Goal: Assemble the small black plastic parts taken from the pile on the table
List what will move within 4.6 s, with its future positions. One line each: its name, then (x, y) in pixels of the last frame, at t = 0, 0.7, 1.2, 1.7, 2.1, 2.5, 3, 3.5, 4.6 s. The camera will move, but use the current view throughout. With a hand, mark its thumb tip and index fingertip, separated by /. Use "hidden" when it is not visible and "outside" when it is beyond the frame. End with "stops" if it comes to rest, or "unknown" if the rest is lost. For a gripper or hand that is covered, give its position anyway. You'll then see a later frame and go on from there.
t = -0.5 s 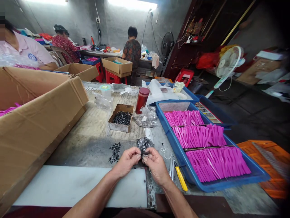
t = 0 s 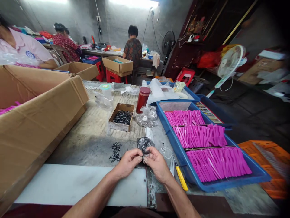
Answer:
small black plastic part: (143, 157) (128, 132) hidden hidden hidden hidden hidden hidden hidden
small black plastic part: hidden hidden hidden hidden hidden (145, 165) (145, 160) (140, 156) (140, 156)
left hand: (143, 158)/(141, 160) (128, 133)/(127, 135) (122, 134)/(125, 134) (125, 149)/(126, 151) (136, 162)/(138, 165) (141, 168)/(143, 172) (142, 161)/(145, 164) (138, 158)/(140, 161) (137, 158)/(138, 161)
right hand: (144, 158)/(146, 154) (150, 157)/(149, 154) (152, 161)/(151, 158) (150, 162)/(150, 159) (147, 164)/(145, 165) (146, 165)/(146, 171) (146, 160)/(144, 163) (148, 150)/(145, 150) (148, 148)/(146, 149)

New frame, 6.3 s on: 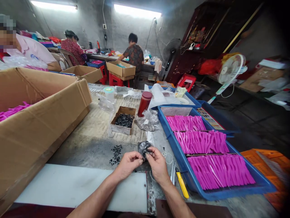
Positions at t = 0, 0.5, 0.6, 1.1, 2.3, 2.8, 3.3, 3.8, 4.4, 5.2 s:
right hand: (147, 154)/(147, 150) (145, 156)/(144, 152) (145, 156)/(144, 154) (147, 156)/(147, 157) (145, 161)/(146, 157) stops

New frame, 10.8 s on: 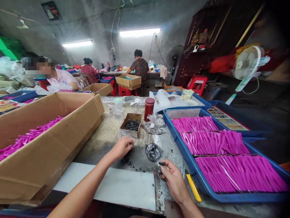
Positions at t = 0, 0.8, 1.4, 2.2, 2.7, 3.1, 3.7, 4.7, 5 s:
small black plastic part: hidden hidden (145, 151) (144, 153) (145, 154) (147, 156) (148, 157) stops
left hand: (131, 145)/(133, 147) (131, 159)/(135, 162) (143, 154)/(147, 154) (143, 155)/(145, 157) (144, 156)/(145, 158) (146, 157)/(146, 160) stops
right hand: (161, 166)/(159, 164) (160, 164)/(159, 163) (154, 153)/(151, 154) (155, 153)/(152, 154) (157, 155)/(151, 151) (155, 152)/(153, 151) (150, 155)/(150, 157) (151, 157)/(151, 160) (151, 157)/(150, 160)

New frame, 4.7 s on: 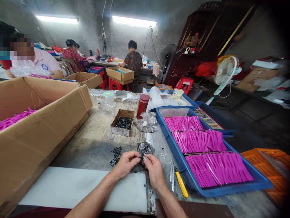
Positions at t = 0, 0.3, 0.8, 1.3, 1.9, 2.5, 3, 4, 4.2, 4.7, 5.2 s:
small black plastic part: (142, 158) (142, 158) (141, 159) (137, 153) hidden hidden hidden hidden hidden hidden hidden
small black plastic part: hidden hidden hidden hidden hidden hidden hidden hidden (135, 152) (139, 155) (139, 157)
left hand: (140, 159)/(141, 162) (140, 159)/(141, 162) (140, 160)/(141, 164) (135, 153)/(136, 156) (122, 136)/(125, 136) (121, 151)/(122, 152) (123, 152)/(125, 155) (127, 156)/(129, 160) (130, 155)/(135, 158) (136, 156)/(141, 157) (137, 159)/(140, 158)
right hand: (144, 158)/(143, 161) (144, 158)/(143, 161) (142, 159)/(143, 163) (144, 158)/(142, 157) (150, 163)/(147, 160) (149, 164)/(146, 162) (149, 164)/(145, 162) (151, 158)/(148, 158) (149, 154)/(145, 153) stops

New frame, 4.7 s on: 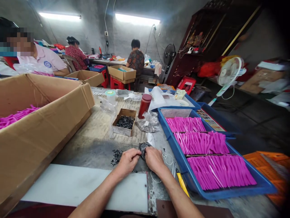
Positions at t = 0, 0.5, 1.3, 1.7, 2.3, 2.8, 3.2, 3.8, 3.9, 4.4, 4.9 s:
small black plastic part: (140, 154) (140, 156) (143, 158) (143, 159) (143, 160) (144, 160) (144, 161) (143, 162) (143, 161) (128, 129) hidden
left hand: (137, 156)/(143, 157) (138, 158)/(141, 158) (141, 159)/(141, 163) (141, 161)/(142, 163) (141, 161)/(142, 163) (141, 161)/(143, 164) (141, 163)/(143, 166) (142, 163)/(143, 166) (141, 163)/(143, 166) (127, 131)/(128, 131) (126, 135)/(128, 136)
right hand: (148, 152)/(146, 153) (149, 153)/(146, 153) (146, 161)/(145, 159) (146, 162)/(145, 160) (146, 162)/(145, 161) (146, 163)/(145, 161) (145, 164)/(146, 161) (144, 163)/(144, 159) (144, 163)/(144, 158) (152, 161)/(150, 159) (152, 164)/(150, 162)

